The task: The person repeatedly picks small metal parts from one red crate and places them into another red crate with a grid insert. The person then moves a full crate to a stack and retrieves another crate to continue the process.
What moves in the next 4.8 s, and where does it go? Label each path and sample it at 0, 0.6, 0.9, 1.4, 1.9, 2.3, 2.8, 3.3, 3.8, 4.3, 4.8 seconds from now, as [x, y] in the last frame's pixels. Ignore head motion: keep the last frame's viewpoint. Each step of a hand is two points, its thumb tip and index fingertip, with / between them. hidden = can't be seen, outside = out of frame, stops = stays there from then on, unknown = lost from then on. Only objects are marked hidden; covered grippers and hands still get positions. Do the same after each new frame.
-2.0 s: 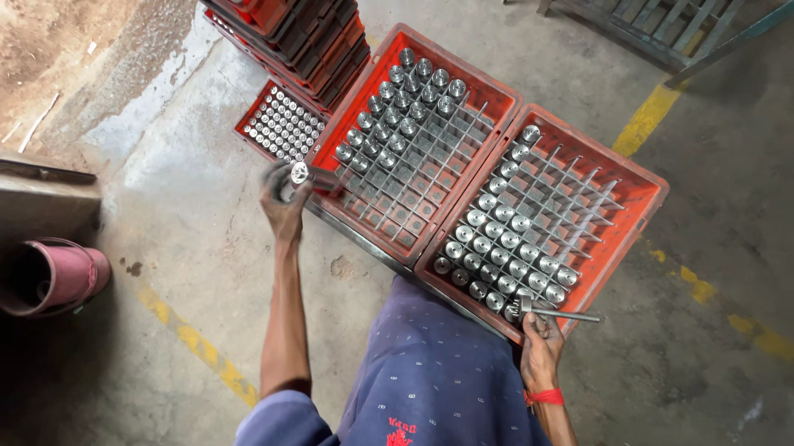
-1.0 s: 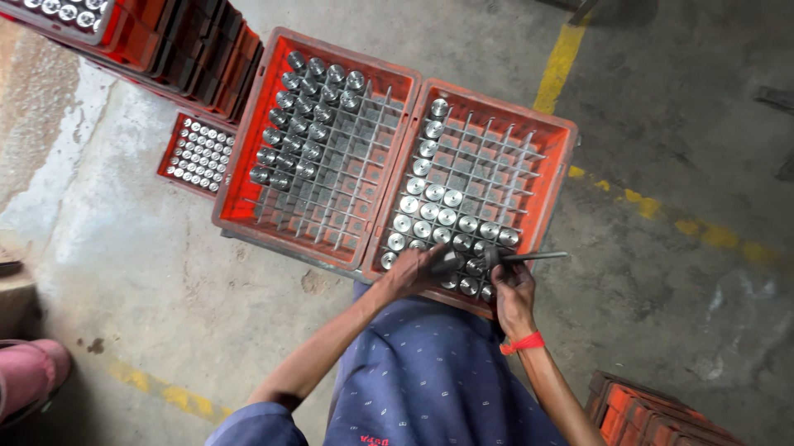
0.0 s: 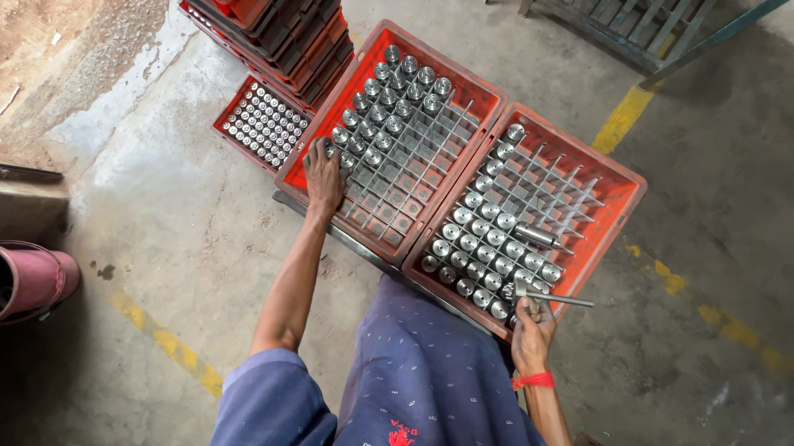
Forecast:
metal gauge tool with rod handle: [541, 295] [522, 281] [513, 295] [576, 296] [574, 254] [584, 244] [595, 279] [536, 309] [532, 307] [524, 284] [570, 303]
shiny metal cylinder: [335, 172] [453, 256] [477, 290] [491, 203] [500, 195] stops
shiny metal cylinder: [328, 150] [328, 150] [328, 150] [328, 150] [328, 150] [328, 150] [328, 150] [318, 162] [350, 170] [477, 279] [498, 260]
left hand: [352, 169]/[340, 148] [456, 261]/[454, 252] [479, 303]/[482, 284] [482, 212]/[495, 192] [443, 211]/[445, 201] [392, 225]/[389, 214] [391, 219]/[387, 208] [338, 157]/[323, 136] [375, 186]/[368, 175] [477, 293]/[480, 275] [497, 281]/[504, 254]
right hand: [521, 302]/[529, 290] [498, 294]/[508, 277] [490, 302]/[501, 284] [562, 291]/[562, 289] [558, 245]/[559, 244] [570, 236]/[560, 236] [601, 261]/[583, 257] [520, 315]/[509, 284] [505, 313]/[511, 289] [493, 291]/[507, 265] [538, 303]/[548, 291]

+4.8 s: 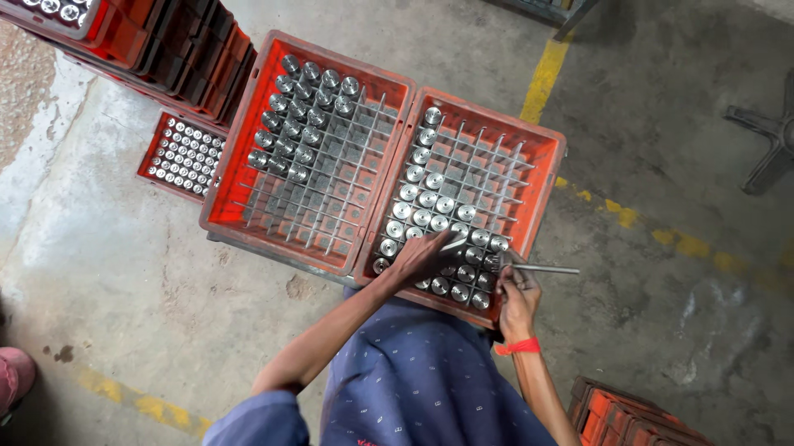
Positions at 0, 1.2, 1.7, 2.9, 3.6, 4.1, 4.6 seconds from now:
metal gauge tool with rod handle: [528, 266] [500, 276] [478, 255] [538, 275] [486, 269] [478, 278] [532, 262]
shiny metal cylinder: [452, 243] [486, 218] stops
shiny metal cylinder: [298, 173] [289, 186] [427, 265] [506, 225] stops
shiny metal cylinder: [278, 166] [278, 166] [278, 166] [278, 166] [303, 196] [442, 287] [442, 191]
left hand: [457, 263]/[457, 235] [314, 193]/[294, 180] [427, 281]/[429, 257] [341, 191]/[341, 178] [341, 207]/[331, 201] [444, 306]/[448, 281] [438, 206]/[445, 182]
right hand: [500, 274]/[506, 260] [480, 285]/[482, 267] [450, 269]/[457, 246] [535, 276]/[527, 266] [469, 284]/[472, 264] [456, 295]/[461, 269] [508, 273]/[516, 257]

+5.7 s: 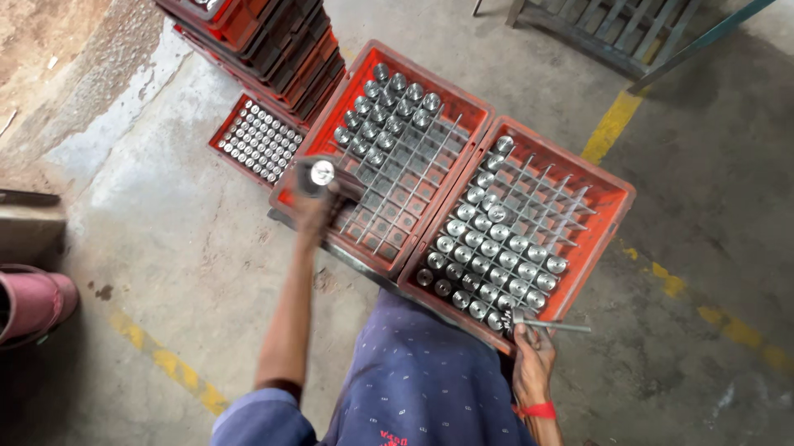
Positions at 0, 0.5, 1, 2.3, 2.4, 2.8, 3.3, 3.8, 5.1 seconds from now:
metal gauge tool with rod handle: [538, 322] [526, 306] [518, 316] [552, 320] [546, 318] [522, 302] [520, 303] [604, 324] [551, 327]
shiny metal cylinder: [321, 175] [475, 310] [478, 315] [527, 226] stops
shiny metal cylinder: [375, 156] [375, 156] [375, 156] [374, 156] [375, 157] [431, 235] [486, 301] [538, 235] [545, 238]
left hand: [341, 179]/[328, 166] [480, 333]/[484, 311] [483, 340]/[478, 317] [380, 165]/[370, 142] [383, 166]/[370, 145] [444, 243]/[441, 235] [485, 314]/[485, 296] [511, 250]/[550, 236] [364, 160]/[346, 144]
right hand: [517, 325]/[524, 312] [500, 317]/[510, 296] [489, 330]/[500, 305] [533, 325]/[537, 315] [528, 327]/[534, 316] [502, 313]/[509, 297] [496, 314]/[506, 294] [584, 323]/[589, 319] [530, 328]/[536, 317]

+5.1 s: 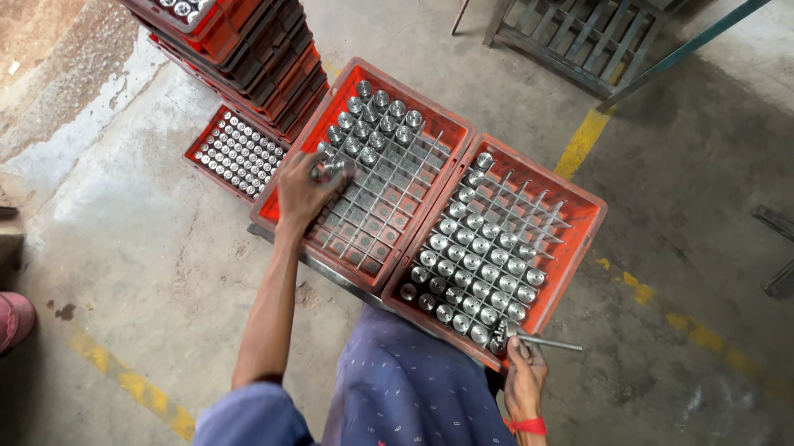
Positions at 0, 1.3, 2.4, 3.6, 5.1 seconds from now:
metal gauge tool with rod handle: [532, 338] [564, 332] [523, 340] [532, 311] [527, 331]
shiny metal cylinder: [336, 168] [518, 258] [543, 260] stops
shiny metal cylinder: [325, 150] [325, 150] [313, 156] [470, 296] [482, 204]
left hand: [347, 174]/[329, 159] [509, 271]/[523, 250] [326, 170]/[309, 153] [472, 311]/[476, 283] [371, 162]/[361, 133]
right hand: [512, 340]/[517, 328] [542, 333]/[550, 326] [505, 341]/[509, 330] [510, 320]/[518, 307] [506, 335]/[512, 321]

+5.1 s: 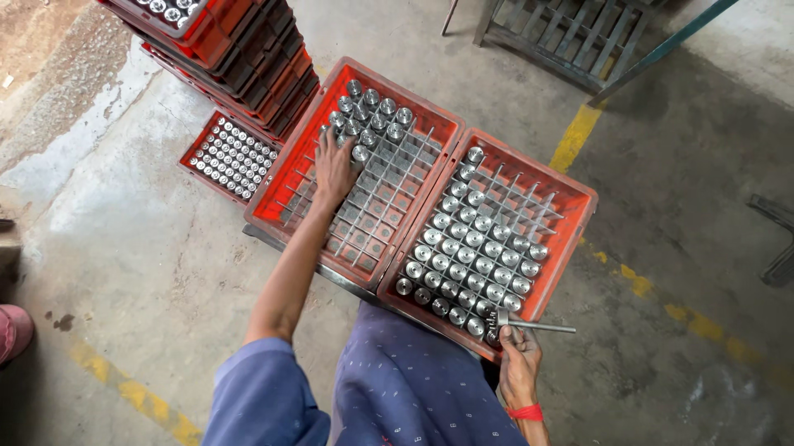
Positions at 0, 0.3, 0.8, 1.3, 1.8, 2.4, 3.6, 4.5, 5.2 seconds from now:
metal gauge tool with rod handle: [524, 323] [514, 324] [493, 294] [491, 302] [525, 300] [521, 312] [496, 299] [548, 318] [510, 308]
shiny metal cylinder: [360, 154] [361, 156] [431, 267] [453, 309] [482, 206] [492, 207] stops
shiny metal cylinder: [343, 143] [343, 143] [343, 143] [343, 143] [343, 143] [330, 148] [461, 306] [509, 216] [509, 216]
shiny metal cylinder: [326, 133] [326, 133] [326, 133] [326, 133] [326, 133] [326, 133] [326, 133] hidden [332, 173]
left hand: [364, 161]/[353, 132] [371, 164]/[358, 141] [438, 281]/[438, 264] [451, 330]/[459, 304] [465, 213]/[499, 201] [350, 156]/[340, 133] [458, 330]/[463, 308] [375, 161]/[377, 149] [362, 190]/[350, 177]
right hand: [503, 328]/[509, 314] [497, 329]/[502, 315] [474, 312]/[480, 292] [474, 317]/[478, 297] [507, 310]/[519, 297] [504, 317]/[509, 306] [479, 317]/[484, 294] [528, 316]/[533, 310] [493, 316]/[498, 302]

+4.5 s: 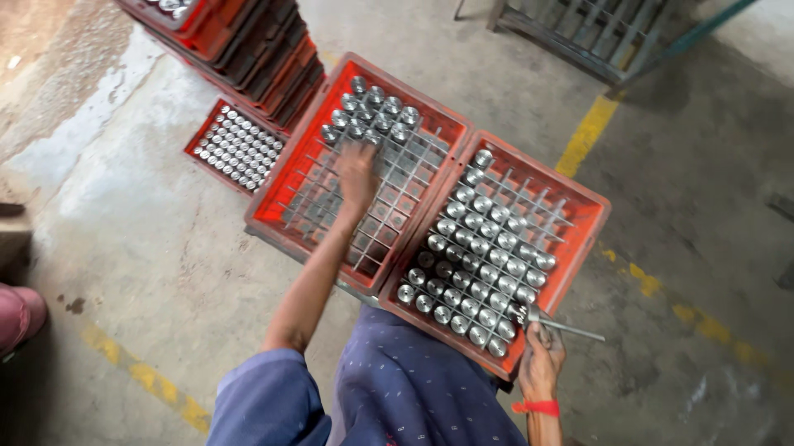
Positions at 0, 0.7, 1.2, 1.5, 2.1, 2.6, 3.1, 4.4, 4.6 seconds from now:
metal gauge tool with rod handle: [552, 325] [514, 313] [501, 306] [521, 303] [555, 321] [559, 325] [517, 303] [580, 323] [560, 323]
shiny metal cylinder: hidden [335, 173] [461, 308] [468, 304] [513, 225] [533, 233] stops
shiny metal cylinder: [373, 138] [373, 138] [373, 138] [373, 138] [373, 138] [374, 140] [433, 270] [544, 241] [552, 247]
left hand: [380, 161]/[382, 148] [366, 191]/[354, 178] [462, 323]/[468, 299] [470, 324]/[479, 293] [494, 222]/[508, 214] [386, 145]/[370, 121] [448, 282]/[448, 277] [531, 254]/[552, 233] [525, 248]/[548, 236]
right hand: [531, 322]/[537, 316] [496, 321]/[502, 307] [478, 318]/[488, 297] [505, 315]/[511, 300] [536, 323]/[542, 314] [541, 326]/[544, 318] [495, 316]/[505, 294] [556, 323]/[565, 316] [539, 323]/[545, 316]

